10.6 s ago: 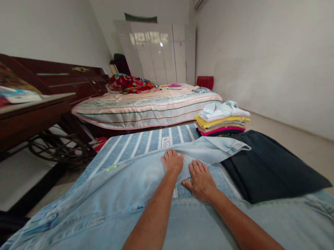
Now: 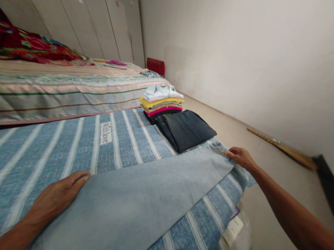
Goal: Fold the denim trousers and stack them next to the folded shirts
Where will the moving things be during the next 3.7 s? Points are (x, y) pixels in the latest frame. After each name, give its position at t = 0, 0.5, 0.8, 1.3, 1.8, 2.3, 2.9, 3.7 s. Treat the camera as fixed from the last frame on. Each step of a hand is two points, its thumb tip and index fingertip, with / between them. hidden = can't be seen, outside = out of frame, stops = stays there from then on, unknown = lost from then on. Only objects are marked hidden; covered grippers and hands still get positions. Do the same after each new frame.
light blue denim trousers: (107, 212) (127, 227) (129, 226) (128, 225) (105, 214) (103, 209) (104, 209) (107, 209)
left hand: (84, 175)/(88, 178) (87, 185)/(91, 182) (89, 188)/(89, 183) (87, 189)/(86, 186) (193, 187)/(192, 187) (221, 175)/(220, 172) stops

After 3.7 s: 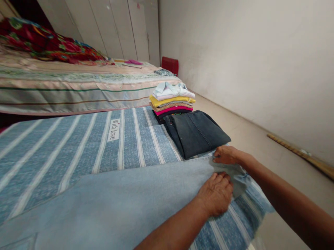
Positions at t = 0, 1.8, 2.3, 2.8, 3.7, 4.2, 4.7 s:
light blue denim trousers: (104, 212) hidden hidden (133, 225) (136, 224) (139, 221) (127, 221)

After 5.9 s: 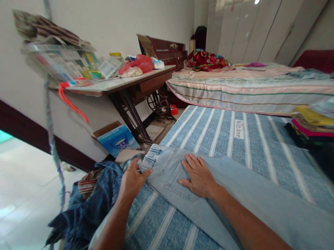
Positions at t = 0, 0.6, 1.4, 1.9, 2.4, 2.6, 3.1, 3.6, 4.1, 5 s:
light blue denim trousers: (237, 194) (246, 198) stops
left hand: (150, 169)/(139, 160) (180, 168)/(183, 158) (182, 168)/(184, 158) (183, 168)/(183, 157) (183, 169)/(184, 158) (179, 168)/(176, 155) (177, 168)/(174, 155) (189, 175)/(185, 160) (188, 174)/(185, 160) (196, 171)/(196, 159)

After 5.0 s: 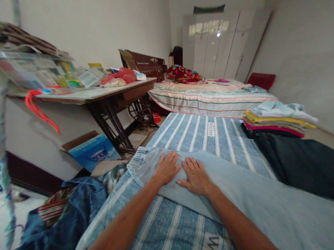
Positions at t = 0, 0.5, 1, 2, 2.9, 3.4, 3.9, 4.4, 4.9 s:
light blue denim trousers: (222, 184) (222, 184) (218, 182) (214, 182) stops
left hand: (179, 166)/(179, 156) (179, 165)/(178, 157) (179, 166)/(177, 157) (179, 166)/(178, 157) (178, 166)/(175, 155) (176, 167)/(175, 155) (172, 160)/(169, 151) (173, 163)/(165, 154) (167, 168)/(160, 157)
right hand: (177, 181)/(183, 162) (177, 181)/(182, 162) (183, 154)/(182, 155) (176, 151)/(176, 152) (176, 158)/(174, 156) (176, 166)/(177, 157) unknown

